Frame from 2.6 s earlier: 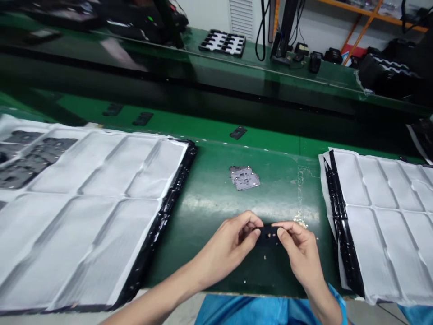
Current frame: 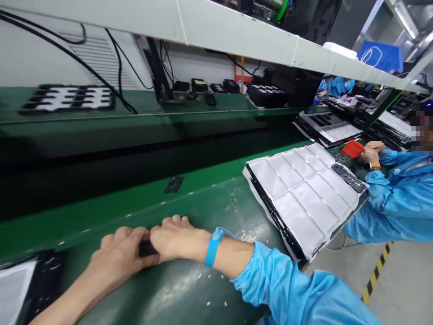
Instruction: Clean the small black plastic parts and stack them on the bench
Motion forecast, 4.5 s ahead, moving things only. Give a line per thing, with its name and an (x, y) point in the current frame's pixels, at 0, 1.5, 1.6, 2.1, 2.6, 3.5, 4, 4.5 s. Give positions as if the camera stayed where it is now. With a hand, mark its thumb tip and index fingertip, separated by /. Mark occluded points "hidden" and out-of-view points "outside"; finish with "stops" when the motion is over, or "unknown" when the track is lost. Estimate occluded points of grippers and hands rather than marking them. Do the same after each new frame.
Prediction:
stack of black plastic parts: (147, 246) (163, 239) (162, 239) (161, 245) (164, 248) (305, 157) (325, 160) (326, 158)
left hand: (151, 248)/(147, 241) (160, 254)/(172, 227) (159, 254)/(171, 227) (156, 257)/(170, 228) (162, 255)/(170, 242) (301, 152)/(300, 158) (330, 165)/(331, 163) (328, 158)/(328, 154)
right hand: (146, 264)/(155, 238) (180, 244)/(163, 215) (179, 244)/(163, 214) (178, 245)/(157, 220) (178, 251)/(156, 221) (292, 249)/(287, 232) unknown

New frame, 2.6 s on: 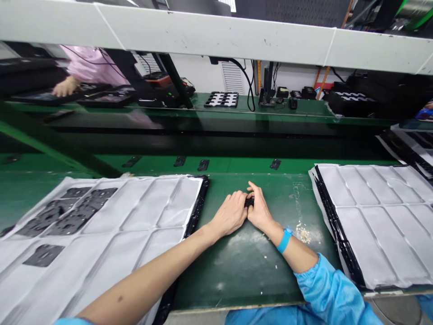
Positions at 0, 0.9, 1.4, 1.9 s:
stack of black plastic parts: (249, 202) (385, 177) (412, 192) (416, 190)
left hand: (245, 207)/(249, 201) (386, 170)/(382, 177) (426, 201)/(429, 199) (425, 191)/(427, 187)
right hand: (251, 210)/(247, 183) (348, 265)/(350, 243) unknown

